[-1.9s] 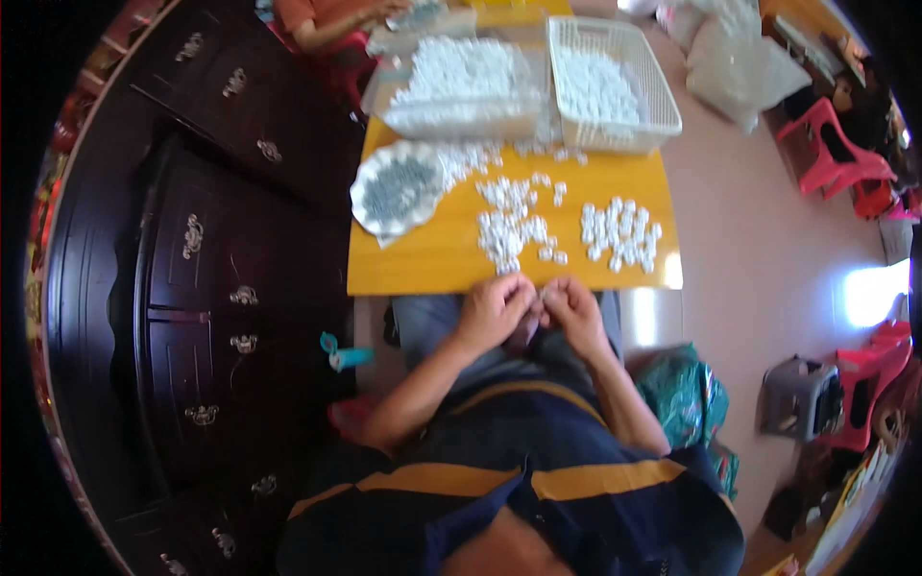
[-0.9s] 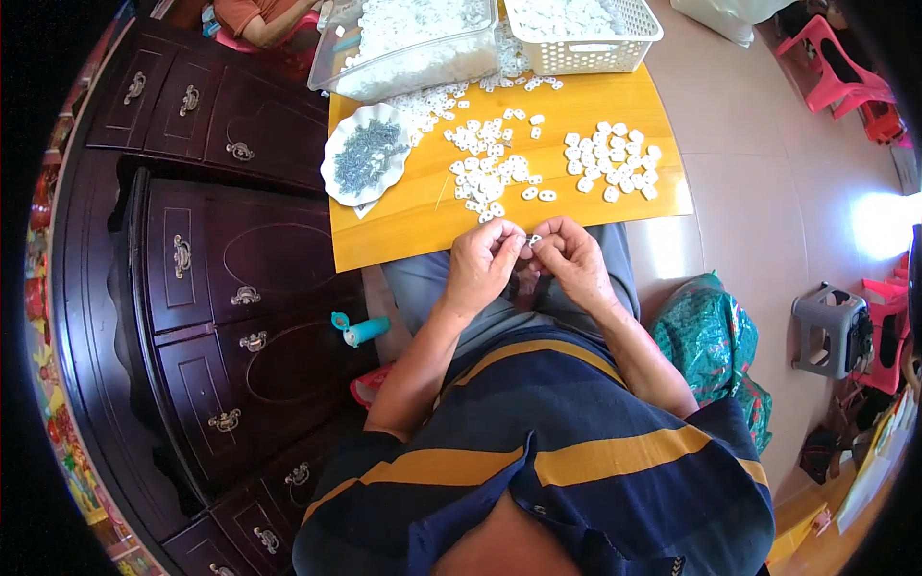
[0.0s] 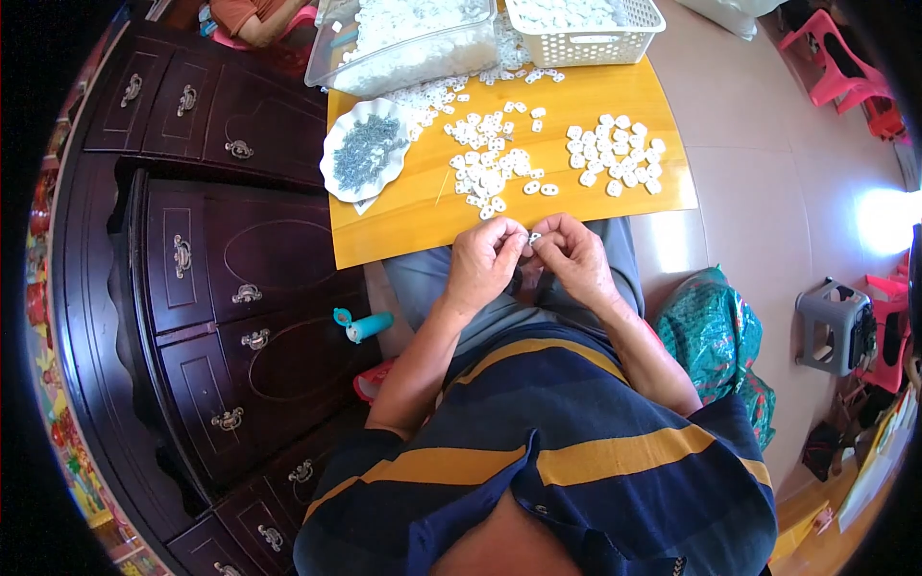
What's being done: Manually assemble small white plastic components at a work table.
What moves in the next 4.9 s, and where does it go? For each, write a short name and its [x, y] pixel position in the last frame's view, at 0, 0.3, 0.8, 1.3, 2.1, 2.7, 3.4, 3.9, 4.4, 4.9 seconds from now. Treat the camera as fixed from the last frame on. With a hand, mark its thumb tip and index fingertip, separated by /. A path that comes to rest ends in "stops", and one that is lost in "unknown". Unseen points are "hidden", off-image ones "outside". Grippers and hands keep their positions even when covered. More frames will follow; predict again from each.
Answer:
small white plastic base piece: [534, 238] [534, 239] [555, 218] [572, 206] [556, 219] stops
small white two-hole plastic cap: [549, 189] [549, 189] [549, 189] [545, 198] [539, 213] [545, 219] [547, 222] [547, 223] [552, 221] [553, 219]
left hand: [521, 235]/[522, 238] [523, 239]/[523, 242] [526, 218]/[526, 211] [551, 189]/[545, 185] [536, 222]/[542, 206] [539, 227]/[545, 210] [551, 234]/[551, 208] [550, 230]/[552, 212] [557, 227]/[557, 207] [557, 225]/[557, 209]
right hand: [537, 241]/[535, 237] [536, 243]/[533, 238] [557, 223]/[555, 216] [577, 208]/[577, 201] [559, 220]/[557, 214] [552, 224]/[548, 220] [560, 218]/[549, 222] [565, 217]/[546, 221] [572, 214]/[551, 216] [571, 213]/[553, 217]

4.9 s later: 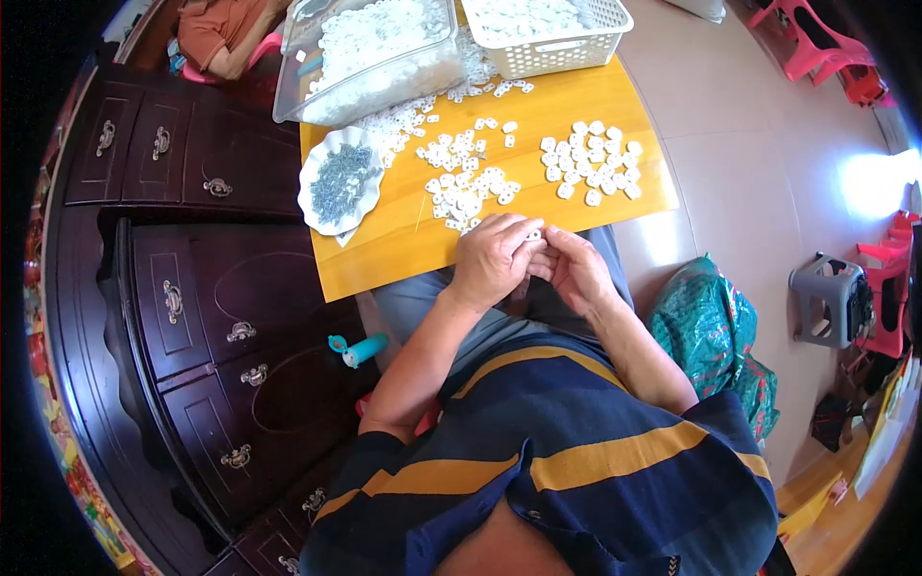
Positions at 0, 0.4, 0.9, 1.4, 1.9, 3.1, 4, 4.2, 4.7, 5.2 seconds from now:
small white plastic base piece: [534, 236] [553, 250] [572, 265] [583, 256] hidden hidden hidden hidden hidden hidden
small white two-hole plastic cap: [534, 235] [553, 249] [572, 265] [583, 256] hidden hidden hidden hidden hidden hidden
handful of assembled white plastic pieces: [576, 168] [576, 168] [576, 168] [576, 168] [597, 247] [617, 240] [606, 254] [588, 245] [595, 247] [586, 251]
left hand: [539, 241]/[538, 225] [547, 247]/[546, 222] [571, 230]/[572, 196] [589, 243]/[592, 200] [599, 263]/[603, 213] [609, 269]/[621, 219] [604, 263]/[614, 224] [583, 203]/[575, 152] [595, 264]/[594, 212] [589, 202]/[585, 150]
right hand: [552, 227]/[534, 232] [555, 229]/[537, 235] [589, 244]/[567, 249] [605, 229]/[582, 221] [611, 224]/[590, 215] [623, 218]/[602, 208] [611, 220]/[591, 211] [607, 219]/[586, 212] [604, 218]/[582, 208] [599, 221]/[581, 214]

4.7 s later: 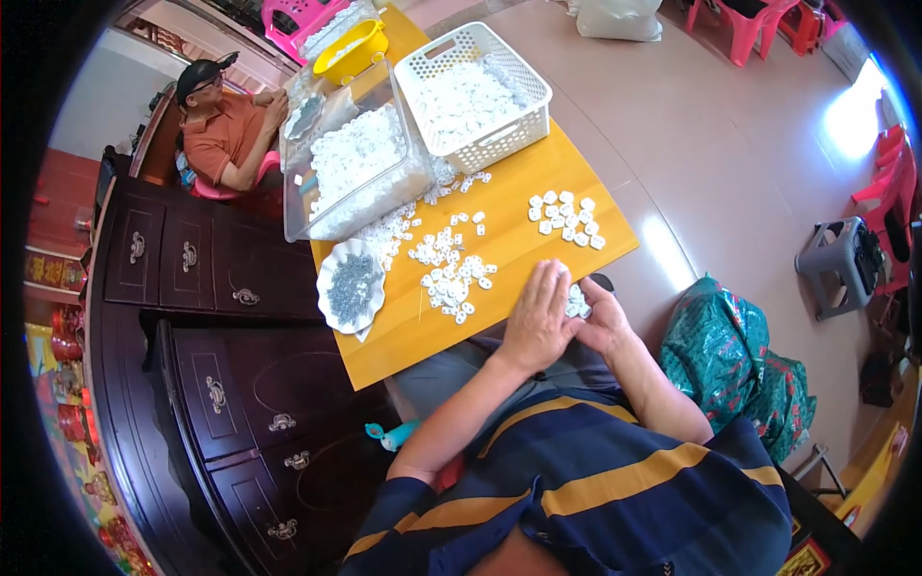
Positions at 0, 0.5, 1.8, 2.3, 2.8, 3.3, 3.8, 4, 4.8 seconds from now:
handful of assembled white plastic pieces: [576, 302] [573, 308] [485, 69] hidden hidden hidden hidden hidden hidden
handful of assembled white plastic pieces: [569, 217] [569, 217] [569, 217] [569, 217] [614, 208] [619, 213] [624, 218] [640, 210] hidden
left hand: [580, 318]/[566, 271] [561, 264]/[545, 220] [536, 341]/[528, 309] [574, 273]/[539, 203] [620, 228]/[615, 191] [648, 197]/[639, 190] [626, 158]/[624, 165] [610, 188]/[612, 193] [535, 367]/[538, 363]
right hand: [584, 273]/[562, 270] [581, 278]/[563, 276] [508, 33]/[484, 45] [657, 170]/[623, 171] [629, 175]/[596, 174] [626, 187]/[608, 182] [625, 192]/[613, 190] [646, 187]/[634, 184] [512, 106]/[507, 100]

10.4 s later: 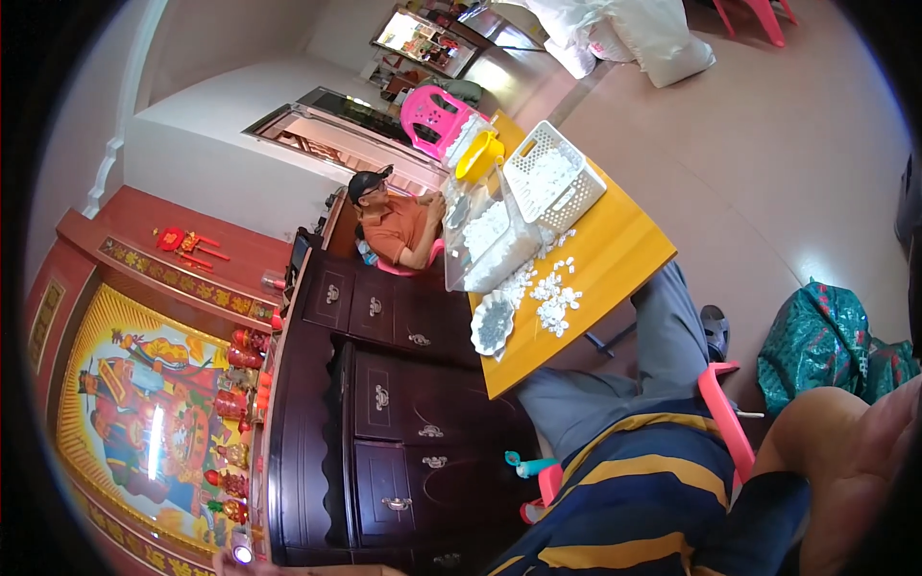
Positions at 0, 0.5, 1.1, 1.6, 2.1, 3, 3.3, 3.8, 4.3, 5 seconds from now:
small clear glass of tea: hidden hidden hidden [238, 506] [253, 475] [384, 514] [397, 538] [402, 550] [401, 549] [413, 567]
left hand: [216, 529]/[206, 525] [224, 523]/[217, 524] [222, 510]/[216, 506] [227, 505]/[222, 497] [245, 492]/[239, 474] [390, 542]/[360, 496] [398, 564]/[368, 516] [402, 572]/[372, 531] [400, 575]/[372, 534] outside/[383, 556]

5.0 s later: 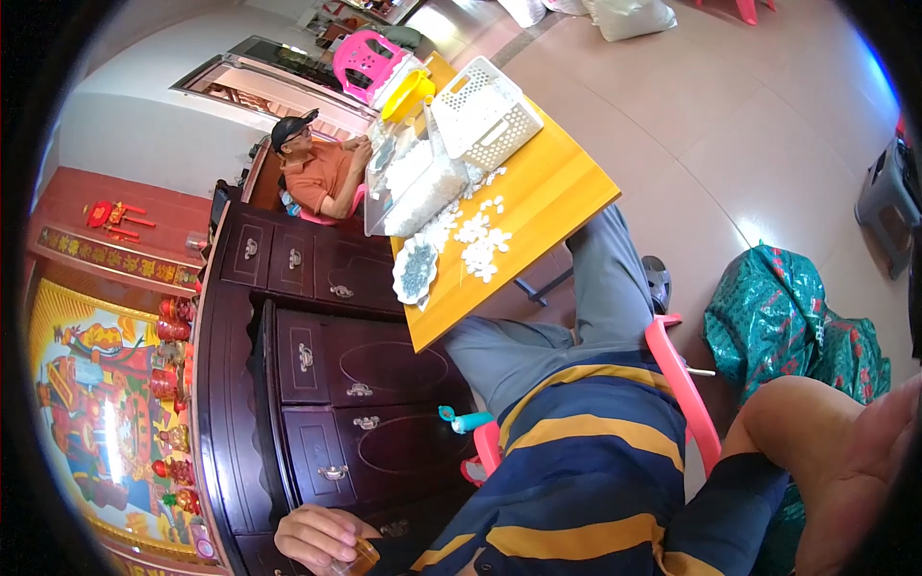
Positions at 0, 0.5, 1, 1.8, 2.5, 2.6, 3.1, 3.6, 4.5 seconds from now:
small clear glass of tea: [356, 559] [350, 560] [344, 553] [174, 476] hidden hidden hidden hidden hidden
left hand: [350, 575]/[322, 551] [339, 562]/[310, 542] [345, 566]/[309, 546] [163, 464]/[154, 462] [187, 489]/[184, 493] [192, 494]/[188, 499] [197, 502]/[182, 505] [183, 501]/[172, 511] [409, 321]/[401, 311]

